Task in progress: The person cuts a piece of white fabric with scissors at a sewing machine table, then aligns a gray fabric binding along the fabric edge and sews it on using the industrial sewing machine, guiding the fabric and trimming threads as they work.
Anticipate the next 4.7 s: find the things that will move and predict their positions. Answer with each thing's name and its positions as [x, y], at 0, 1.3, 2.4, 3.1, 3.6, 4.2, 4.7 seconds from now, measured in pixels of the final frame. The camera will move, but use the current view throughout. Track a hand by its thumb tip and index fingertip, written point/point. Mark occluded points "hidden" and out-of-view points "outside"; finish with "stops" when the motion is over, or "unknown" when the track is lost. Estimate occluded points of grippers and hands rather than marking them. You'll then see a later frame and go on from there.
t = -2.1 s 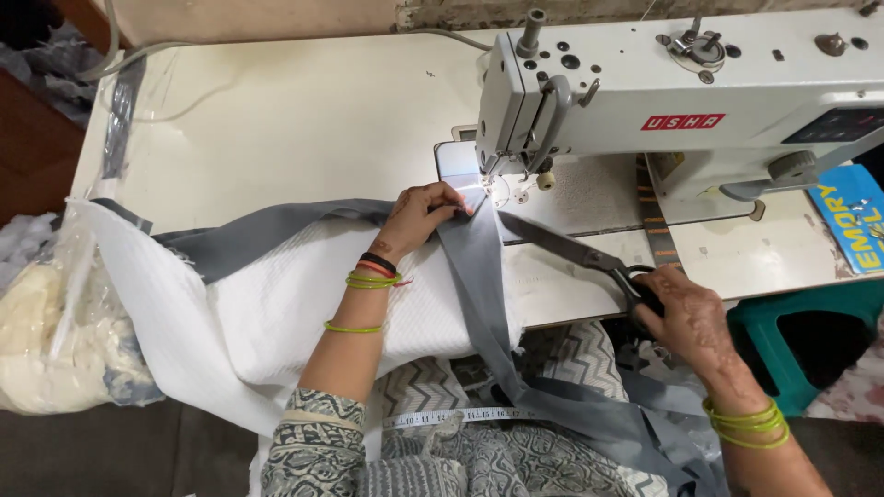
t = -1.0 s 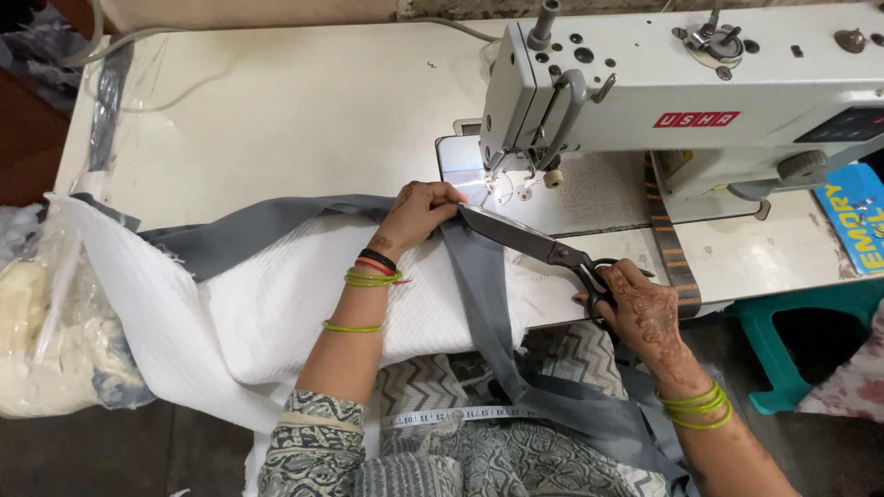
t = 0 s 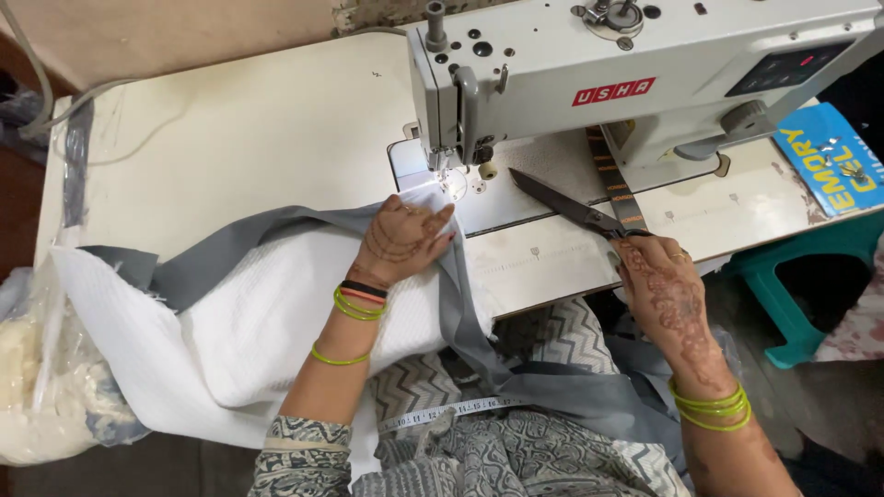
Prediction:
gray fabric binding strip: [453, 269] [437, 259] [436, 261] [442, 270] [442, 271] [439, 262] [450, 264]
left hand: [443, 235]/[450, 213] [400, 199]/[410, 197] [400, 201]/[402, 186] [441, 219]/[443, 191] [443, 225]/[444, 201] [451, 276]/[455, 241] [448, 237]/[451, 207]
right hand: [620, 268]/[611, 243] [452, 261]/[455, 251] [459, 255]/[452, 237] [460, 249]/[452, 237] [460, 250]/[454, 239] [505, 254]/[497, 249] [508, 257]/[500, 254]

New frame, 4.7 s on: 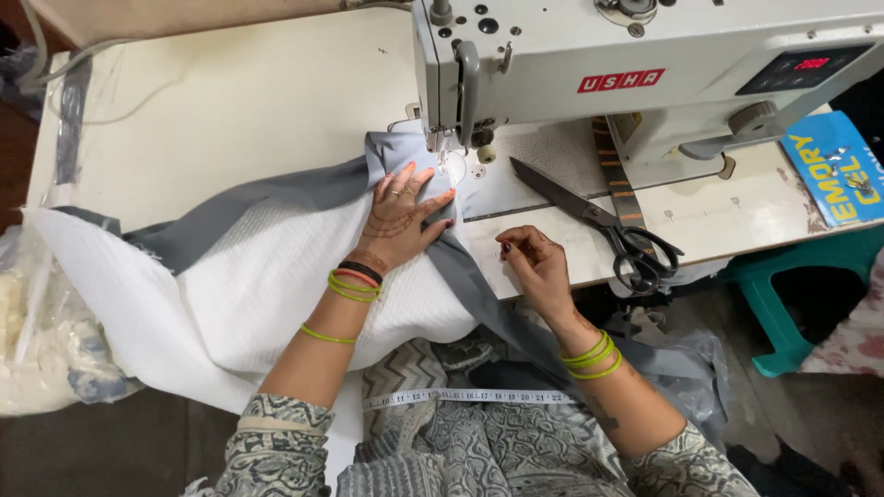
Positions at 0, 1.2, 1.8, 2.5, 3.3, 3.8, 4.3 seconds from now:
white fabric piece: [269, 283] [287, 303] [283, 299] [283, 299] [283, 298] [278, 282] [281, 252]
gray fabric binding strip: [449, 251] [446, 270] [445, 266] [443, 265] [432, 259] [432, 235] [431, 209]
left hand: [448, 224]/[453, 194] [448, 337]/[424, 319] [438, 313]/[430, 314] [423, 318]/[416, 322] [457, 348]/[471, 304] [459, 317]/[471, 270] [448, 262]/[458, 222]
right hand: [507, 248]/[499, 245] [471, 411]/[468, 389] [478, 333]/[484, 337] [495, 333]/[499, 336] [492, 396]/[494, 388] [512, 331]/[499, 310] [477, 285]/[467, 247]

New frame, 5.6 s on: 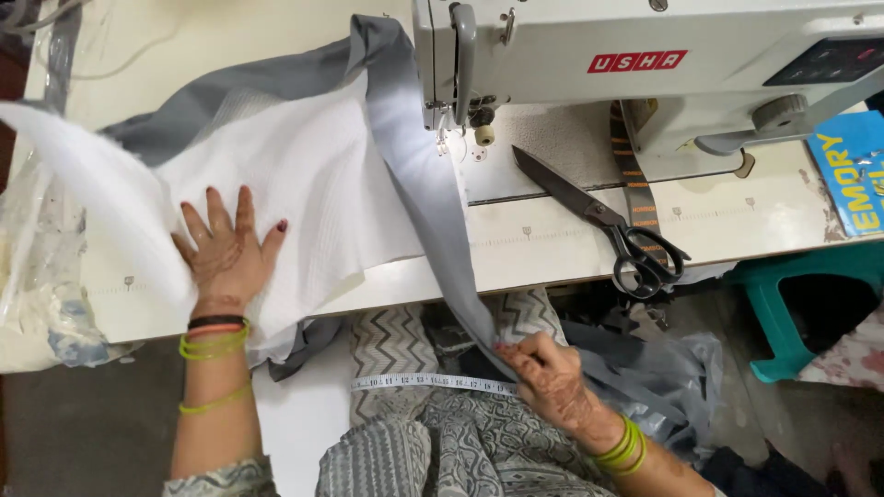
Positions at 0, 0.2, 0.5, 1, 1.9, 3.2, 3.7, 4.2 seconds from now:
white fabric piece: [276, 193] [263, 172] [248, 178] [250, 184] [244, 185] [225, 160] [221, 158] [206, 142]
gray fabric binding strip: [431, 200] [422, 205] [423, 216] [421, 201] [419, 200] [421, 168] [422, 168] [418, 149]
left hand: [280, 227]/[236, 188] [256, 199]/[230, 157] [303, 198]/[283, 155] [427, 257]/[430, 235] [426, 279]/[438, 250] [401, 179]/[421, 162] [400, 179]/[421, 162] [292, 185]/[265, 152]
right hand: [513, 359]/[505, 338] [449, 384]/[434, 372] [455, 354]/[446, 326] [462, 260]/[467, 256] [469, 262]/[460, 242] [480, 185]/[457, 164] [492, 220]/[478, 194] [521, 314]/[526, 300]

